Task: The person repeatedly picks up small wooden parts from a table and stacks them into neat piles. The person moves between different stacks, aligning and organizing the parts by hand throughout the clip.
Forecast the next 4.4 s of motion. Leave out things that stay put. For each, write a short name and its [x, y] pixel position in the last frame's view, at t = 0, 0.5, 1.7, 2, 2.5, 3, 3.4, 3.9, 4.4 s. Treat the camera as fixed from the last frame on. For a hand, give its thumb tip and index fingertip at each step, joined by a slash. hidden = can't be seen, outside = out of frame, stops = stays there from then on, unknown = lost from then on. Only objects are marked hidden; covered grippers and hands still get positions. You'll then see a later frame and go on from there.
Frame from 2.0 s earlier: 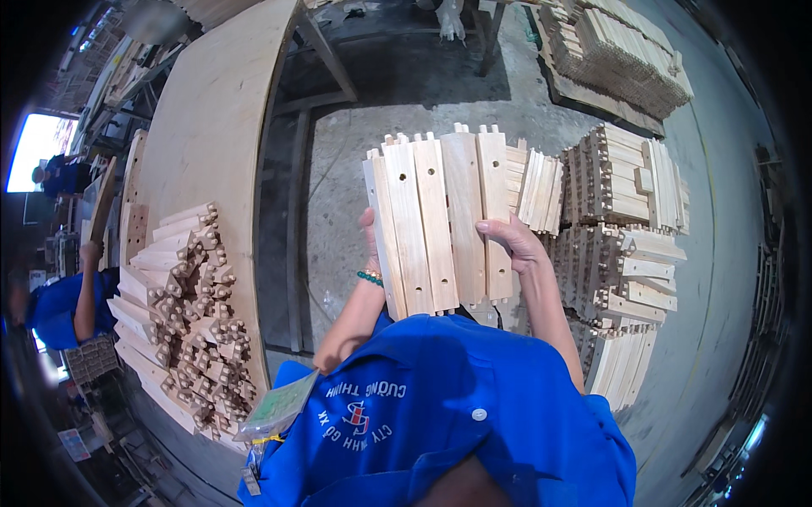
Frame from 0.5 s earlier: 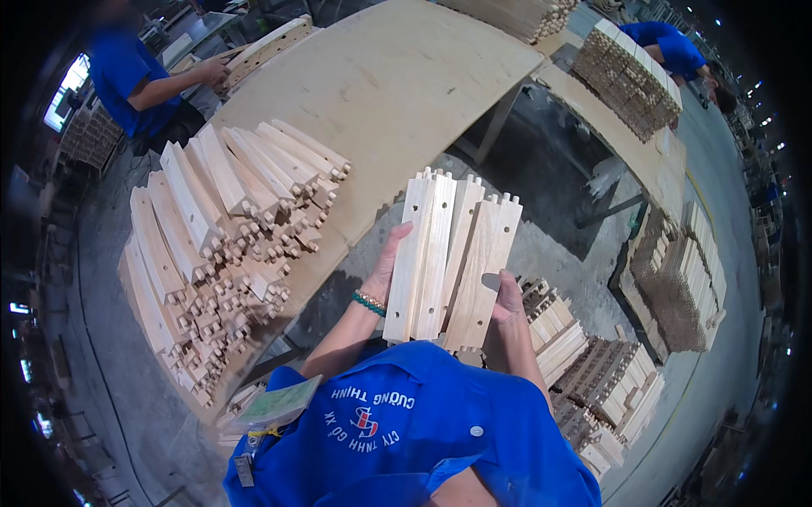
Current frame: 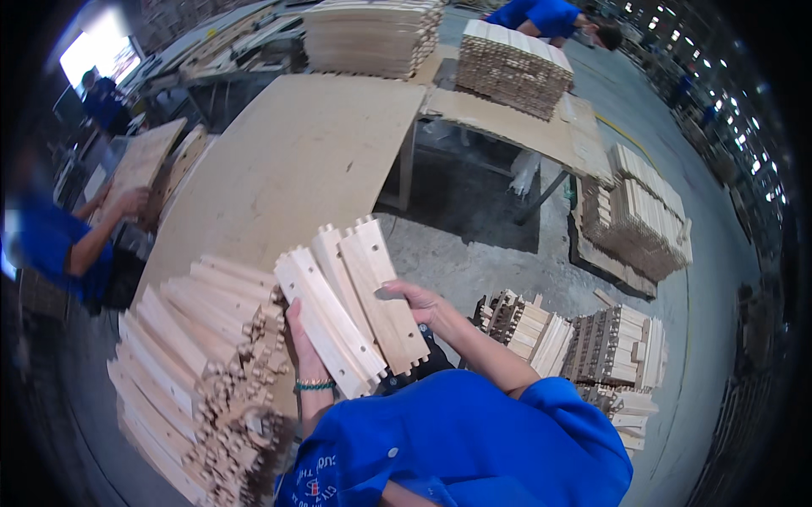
bundle of wooden parts: [349, 308] [342, 261] [306, 271] [311, 263] [312, 258] [310, 256] [314, 262] [314, 264] [304, 283]
left hand: [295, 300]/[323, 284] [295, 258]/[320, 244] [273, 260]/[294, 247] [299, 266]/[298, 260] [303, 270]/[296, 258] [293, 273]/[289, 251] [276, 275]/[293, 261] [288, 271]/[300, 257] [273, 300]/[296, 267]
right hand: [385, 284]/[362, 286] [363, 236]/[345, 247] [335, 281]/[313, 242] [343, 266]/[317, 247] [343, 257]/[321, 250] [341, 253]/[324, 244] [340, 252]/[323, 245] [335, 264]/[321, 243] [322, 275]/[312, 253]

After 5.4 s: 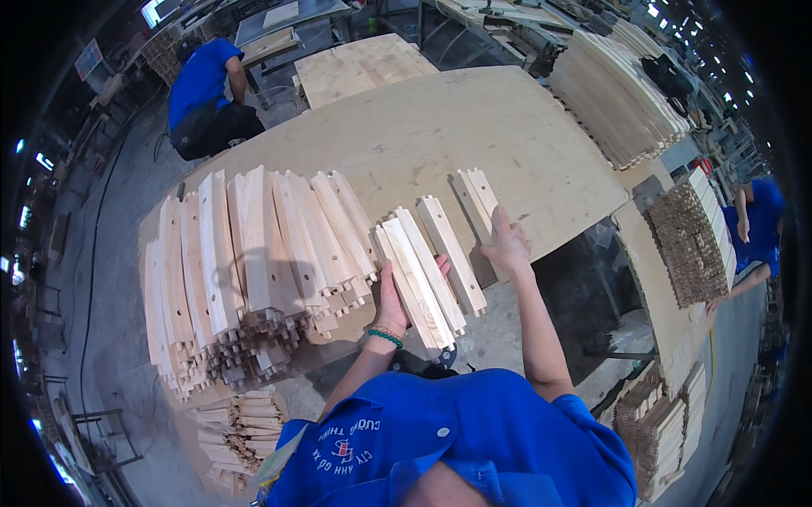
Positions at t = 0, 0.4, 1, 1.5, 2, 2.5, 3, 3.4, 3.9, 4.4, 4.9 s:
bundle of wooden parts: [419, 279] [417, 278] [429, 269] [434, 266] [440, 268] [449, 265] [438, 270] [440, 265] [462, 236] [457, 237] [465, 309]
small bunch of wooden parts: [480, 209] [468, 241] [465, 249] hidden hidden hidden hidden hidden hidden hidden hidden
left hand: [384, 259]/[428, 250] [382, 259]/[425, 251] [386, 260]/[417, 252] [389, 260]/[418, 253] [393, 260]/[421, 254] [399, 261]/[423, 257] [398, 258]/[424, 254] [417, 259]/[439, 256] [451, 283]/[449, 259] [443, 286]/[437, 254] [437, 342]/[433, 269]
right hand: [485, 252]/[504, 210] [468, 263]/[475, 237] [456, 253]/[454, 249] [471, 252]/[458, 237] [462, 257]/[453, 246] [474, 246]/[463, 238] [439, 265]/[453, 230] [433, 273]/[462, 226] [453, 282]/[463, 230] [445, 290]/[454, 239] [451, 315]/[468, 256]

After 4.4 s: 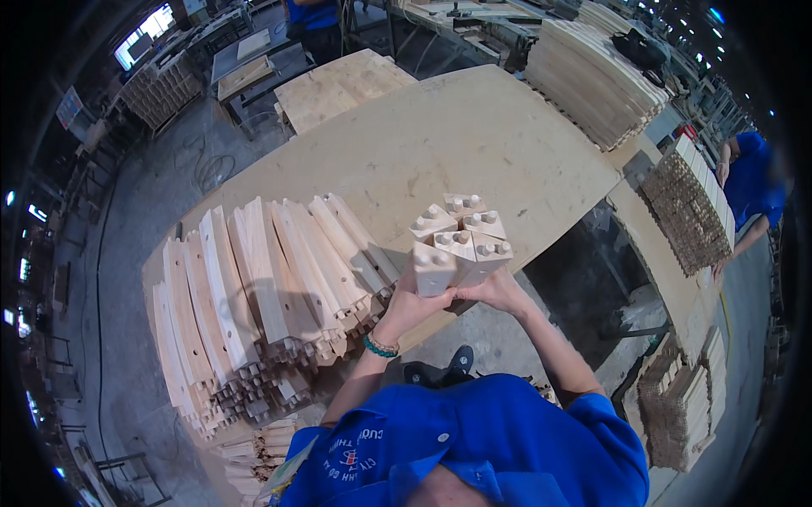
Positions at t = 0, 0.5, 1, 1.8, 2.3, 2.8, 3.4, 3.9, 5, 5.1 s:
bundle of wooden parts: [458, 243] [477, 318] [477, 333] outside outside outside [247, 499] [235, 482] stops
small bunch of wooden parts: hidden hidden hidden outside [232, 486] [229, 467] [228, 460] stops
left hand: [453, 294]/[441, 263] [456, 349]/[440, 279] [466, 394]/[413, 357] outside/[290, 498] outside [260, 504]/[265, 497] [253, 495]/[261, 493] [248, 476]/[247, 489] [306, 493]/[314, 492] [308, 504]/[318, 504]
right hand: [454, 297]/[456, 246] [465, 321]/[473, 260] [473, 363]/[454, 325] [288, 491]/[286, 483] [252, 475]/[260, 470] [246, 466]/[250, 455] [250, 456]/[242, 444] [247, 457]/[243, 445] [314, 457]/[319, 457] [306, 458]/[312, 459]

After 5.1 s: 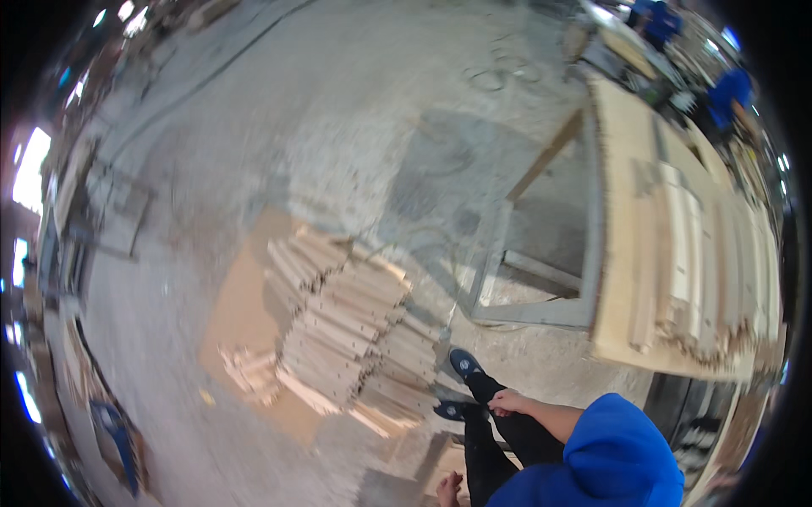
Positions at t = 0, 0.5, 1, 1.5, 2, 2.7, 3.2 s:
left hand: [453, 464]/[460, 467] [448, 441]/[454, 442] unknown
right hand: [487, 403]/[492, 407] [568, 386]/[563, 388] [611, 390]/[604, 391] [619, 416]/[616, 416] [605, 434]/[599, 431] [565, 468]/[563, 465] [590, 463]/[588, 459]

